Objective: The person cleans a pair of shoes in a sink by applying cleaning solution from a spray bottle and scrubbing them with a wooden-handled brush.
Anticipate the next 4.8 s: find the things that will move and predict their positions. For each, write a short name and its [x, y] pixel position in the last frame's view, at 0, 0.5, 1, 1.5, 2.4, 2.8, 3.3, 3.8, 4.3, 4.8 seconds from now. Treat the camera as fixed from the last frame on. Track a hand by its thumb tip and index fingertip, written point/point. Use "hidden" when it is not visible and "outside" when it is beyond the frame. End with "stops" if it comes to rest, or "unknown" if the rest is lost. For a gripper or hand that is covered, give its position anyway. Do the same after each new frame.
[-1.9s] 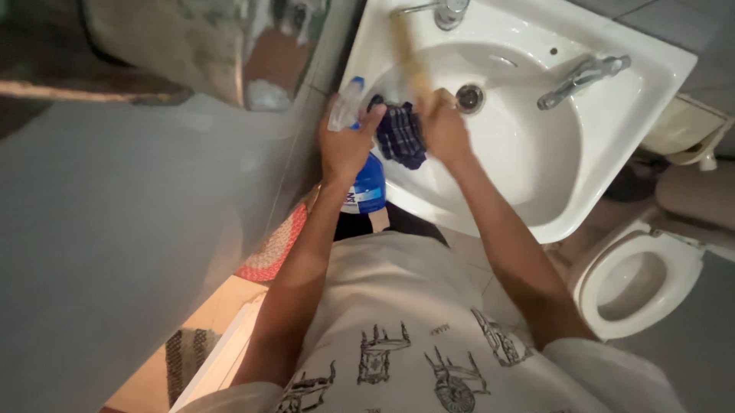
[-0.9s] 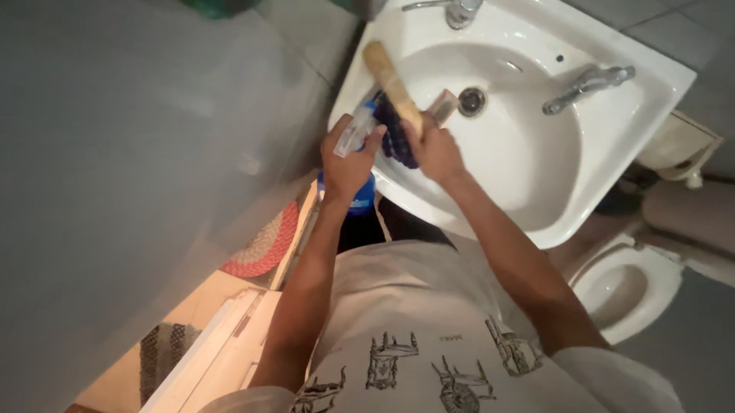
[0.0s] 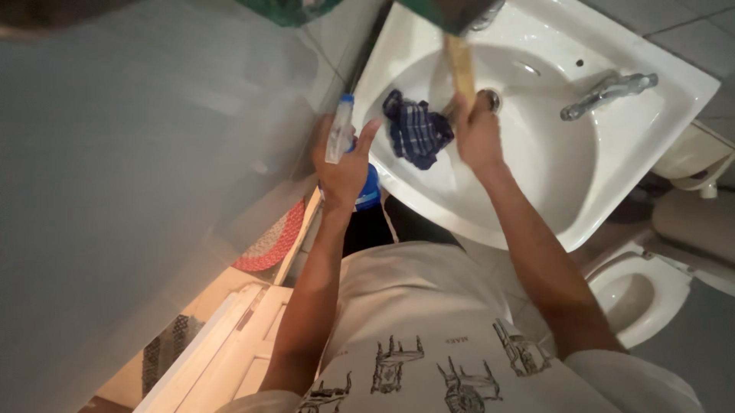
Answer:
blue spray bottle: [355, 168] [361, 160] [372, 180] [369, 160] [367, 171] [359, 179] [361, 186] [356, 182] [350, 186] [352, 191]
long wooden-handled brush: [463, 71] [443, 82] [443, 62] [442, 39] [445, 66] [426, 66] [454, 69] [403, 146] [459, 138] [419, 100]
dark blue plaid cloth: [418, 131] [418, 131] [418, 131] [418, 131] [418, 131] [418, 131] [418, 131] [421, 145] [563, 156] [563, 156]
left hand: [377, 123]/[352, 132] [395, 111]/[370, 115] [389, 100]/[371, 97] [392, 97]/[378, 106] [388, 115]/[369, 115] [376, 127]/[362, 128] [376, 139]/[364, 141] [377, 137]/[366, 135] [372, 144]/[361, 143] [377, 157]/[371, 156]
right hand: [452, 105]/[458, 112] [438, 91]/[455, 88] [434, 103]/[435, 96] [433, 69]/[449, 72] [433, 100]/[453, 98] [421, 102]/[441, 105] [455, 107]/[475, 104] [411, 166]/[427, 162] [447, 168]/[461, 165] [414, 137]/[440, 103]

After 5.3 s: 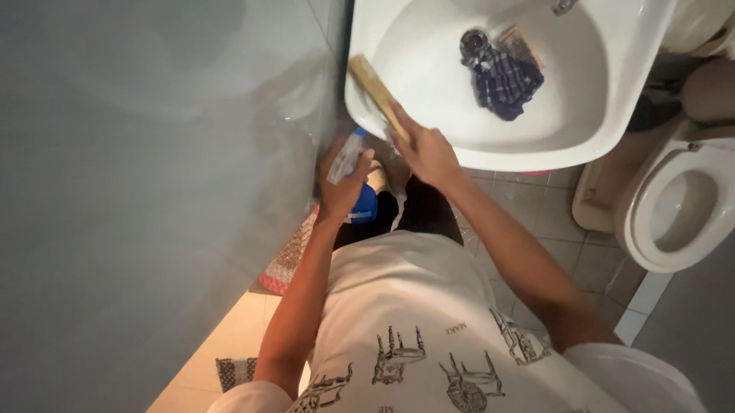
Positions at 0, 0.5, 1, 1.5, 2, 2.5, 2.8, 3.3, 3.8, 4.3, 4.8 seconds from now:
blue spray bottle: [358, 188] [355, 186] [358, 180] [350, 186] [349, 189] [351, 192] [360, 195] [363, 197] [369, 197] [365, 205] [361, 202]
long wooden-handled brush: [380, 98] [370, 96] [407, 123] [432, 131] [401, 138] [451, 136] [378, 116] [441, 141] [476, 150] [470, 154] [473, 145]
left hand: [370, 153]/[362, 151] [367, 152]/[360, 147] [367, 149]/[354, 144] [364, 155]/[352, 155] [373, 155]/[351, 141] [374, 160]/[365, 146] [367, 159]/[347, 144] [378, 164]/[368, 159] [388, 161]/[371, 161] [389, 172]/[376, 157] [389, 168]/[380, 162]
right hand: [393, 132]/[393, 94] [389, 138]/[384, 94] [418, 163]/[422, 127] [438, 172]/[448, 138] [406, 181]/[417, 144] [449, 178]/[465, 141] [381, 165]/[392, 122] [435, 182]/[455, 149] [464, 189]/[484, 158] [458, 193]/[476, 163] [460, 182]/[478, 151]

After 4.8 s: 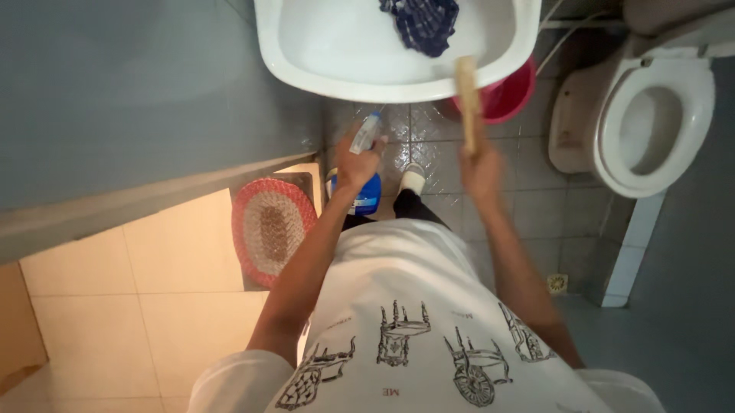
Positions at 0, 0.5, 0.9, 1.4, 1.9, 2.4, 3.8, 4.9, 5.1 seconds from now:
blue spray bottle: [361, 177] [363, 176] [363, 174] [367, 172] [368, 170] [370, 167] [345, 172] [361, 157] [361, 159]
long wooden-handled brush: [469, 103] [435, 104] [405, 119] [410, 117] [433, 110] [473, 78] [387, 119] [422, 124] [463, 107]
left hand: [385, 138]/[374, 133] [383, 134]/[373, 126] [382, 135]/[374, 125] [393, 137]/[386, 130] [399, 137]/[389, 131] [397, 136]/[386, 129] [367, 140]/[356, 141] [377, 146]/[368, 128] [376, 153]/[374, 137]
right hand: [459, 144]/[475, 109] [438, 146]/[448, 113] [416, 163]/[420, 127] [424, 161]/[429, 122] [449, 153]/[454, 113] [471, 133]/[476, 89] [395, 156]/[404, 123] [431, 105]/[421, 114] [478, 90]/[465, 95]

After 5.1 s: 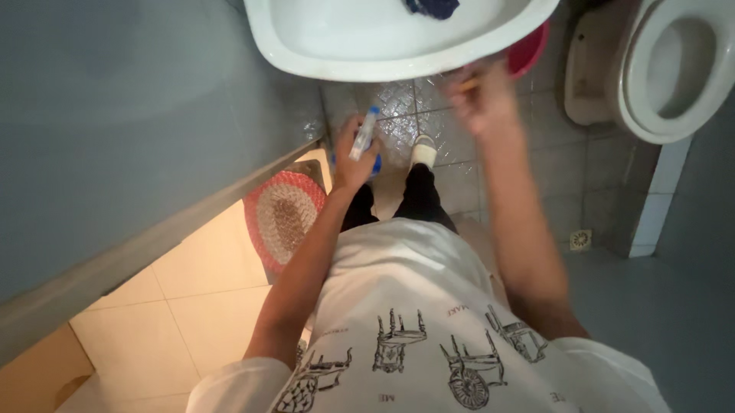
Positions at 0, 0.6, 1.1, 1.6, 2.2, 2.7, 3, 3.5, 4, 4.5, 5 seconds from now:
blue spray bottle: [362, 150] [357, 150] [349, 152] [344, 155] [343, 155] [341, 154] [342, 150] [336, 148] [336, 152] [339, 148] [318, 143]
long wooden-handled brush: [465, 84] [428, 124] [391, 118] [375, 80] [408, 91] [410, 101] [362, 108] [447, 76] [443, 71] [441, 67] [424, 74]
left hand: [377, 142]/[373, 126] [377, 135]/[369, 125] [361, 140]/[350, 123] [356, 147]/[347, 130] [357, 147]/[349, 132] [355, 144]/[346, 129] [355, 145]/[347, 126] [348, 133]/[343, 121] [355, 132]/[350, 130] [326, 115]/[329, 118] [340, 121]/[334, 116]
right hand: [480, 64]/[466, 71] [412, 121]/[410, 122] [392, 114]/[382, 118] [390, 71]/[363, 77] [409, 83]/[396, 71] [409, 96]/[401, 96] [372, 115]/[370, 121] [444, 120]/[457, 114] [453, 123]/[455, 106] [445, 126]/[445, 79] [436, 132]/[423, 89]

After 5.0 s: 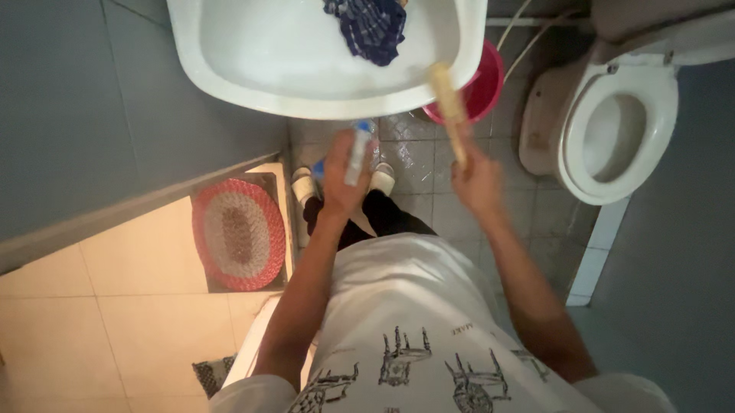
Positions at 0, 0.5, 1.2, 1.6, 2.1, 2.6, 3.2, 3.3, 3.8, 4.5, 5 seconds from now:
blue spray bottle: [347, 163] [351, 164] [350, 166] [348, 168] [352, 166] [352, 167] [353, 165] [351, 165] [354, 172] stops
long wooden-handled brush: [451, 111] [435, 114] [490, 86] [427, 118] [418, 118] [401, 113] [440, 108] [505, 101] [478, 107] [420, 114] [432, 114]
left hand: [373, 145]/[367, 139] [370, 143]/[364, 145] [368, 148]/[362, 147] [369, 151]/[364, 148] [369, 147]/[365, 148] [366, 160]/[366, 152] [367, 158]/[369, 146] [373, 161]/[374, 150] [380, 165]/[375, 155] [387, 166]/[383, 161] [382, 169]/[378, 157]
right hand: [453, 166]/[450, 125] [455, 161]/[458, 120] [480, 147]/[491, 105] [437, 168]/[442, 125] [424, 162]/[430, 127] [415, 172]/[414, 129] [458, 145]/[463, 143] [521, 137]/[514, 104] [484, 127]/[464, 98] [428, 130]/[420, 125] [444, 141]/[417, 103]

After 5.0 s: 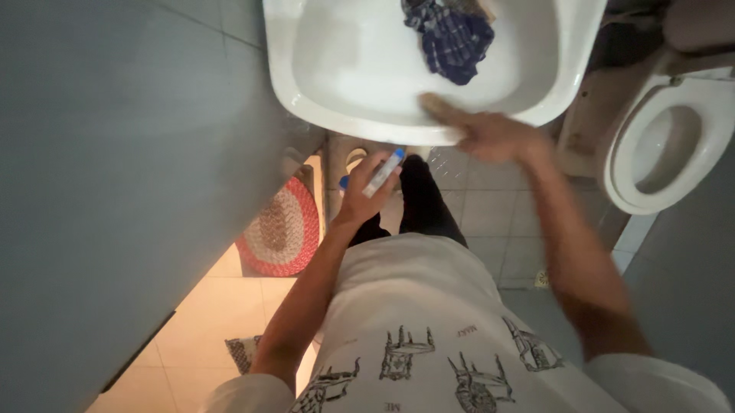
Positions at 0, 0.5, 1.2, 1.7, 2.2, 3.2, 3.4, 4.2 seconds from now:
blue spray bottle: [372, 178] [367, 181] [355, 190] stops
long wooden-handled brush: [452, 117] [428, 124] [431, 138] [435, 145] [437, 145] [440, 143] [512, 116] [509, 129]
left hand: [399, 173]/[395, 161] [390, 168]/[391, 160] [378, 163]/[374, 161] stops
right hand: [463, 145]/[437, 105] [437, 138]/[426, 118] [441, 153]/[418, 129] [451, 165]/[427, 135] [444, 160]/[421, 137] [460, 169]/[439, 148] [527, 141]/[510, 124] [526, 150]/[483, 119]

